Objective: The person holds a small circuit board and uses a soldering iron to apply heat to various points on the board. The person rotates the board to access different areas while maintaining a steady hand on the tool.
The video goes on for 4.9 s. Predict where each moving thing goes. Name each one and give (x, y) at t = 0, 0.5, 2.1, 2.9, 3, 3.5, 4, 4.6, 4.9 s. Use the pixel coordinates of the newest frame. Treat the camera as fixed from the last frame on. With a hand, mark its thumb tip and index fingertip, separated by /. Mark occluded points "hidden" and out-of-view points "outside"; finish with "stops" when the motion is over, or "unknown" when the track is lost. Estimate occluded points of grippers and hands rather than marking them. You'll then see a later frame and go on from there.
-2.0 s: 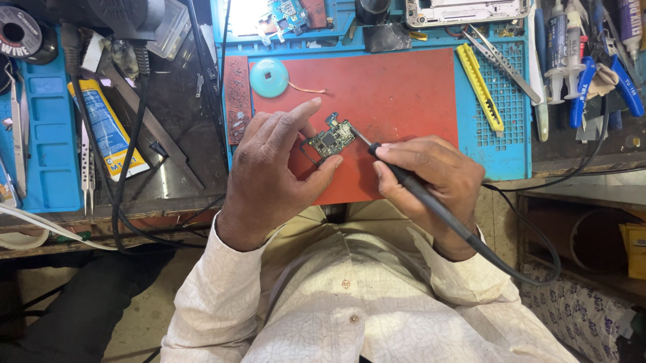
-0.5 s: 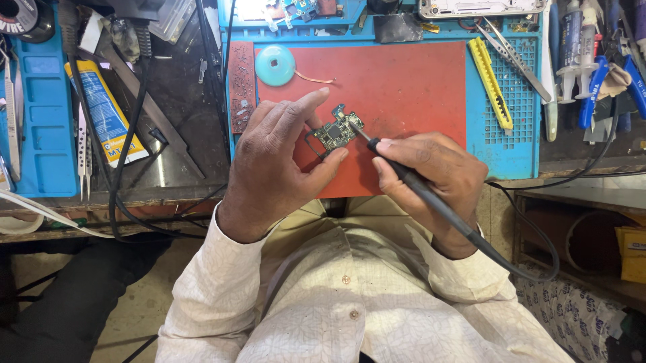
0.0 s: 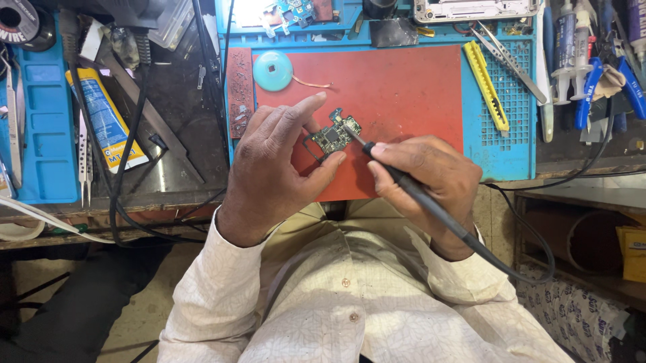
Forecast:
left hand: (337, 157)/(322, 93) (337, 158)/(322, 93) (337, 159)/(323, 93) (337, 158)/(322, 95) (336, 157)/(322, 95) (339, 158)/(322, 93) (339, 158)/(323, 97) (340, 159)/(304, 161) (340, 159)/(304, 162)

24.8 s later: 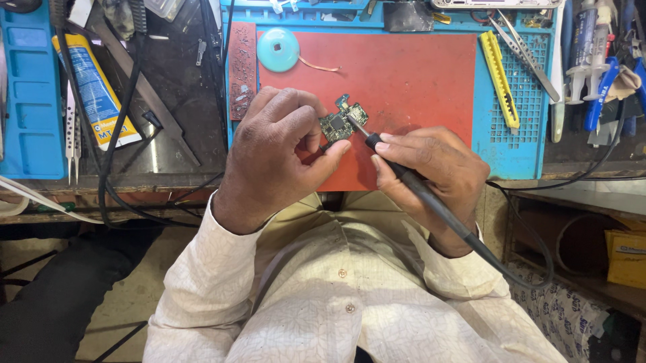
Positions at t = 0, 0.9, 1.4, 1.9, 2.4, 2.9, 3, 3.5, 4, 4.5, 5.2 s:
black soldering iron: (413, 183) (414, 184) (420, 186) (429, 184) (432, 184) (435, 182) (434, 183) (432, 183) (428, 183) (430, 181) (425, 183)
right hand: (379, 160)/(386, 142) (380, 161)/(387, 145) (382, 166)/(388, 150) (387, 163)/(392, 148) (392, 162)/(397, 145) (392, 163)/(397, 145) (393, 160)/(399, 142) (389, 162)/(394, 145) stops

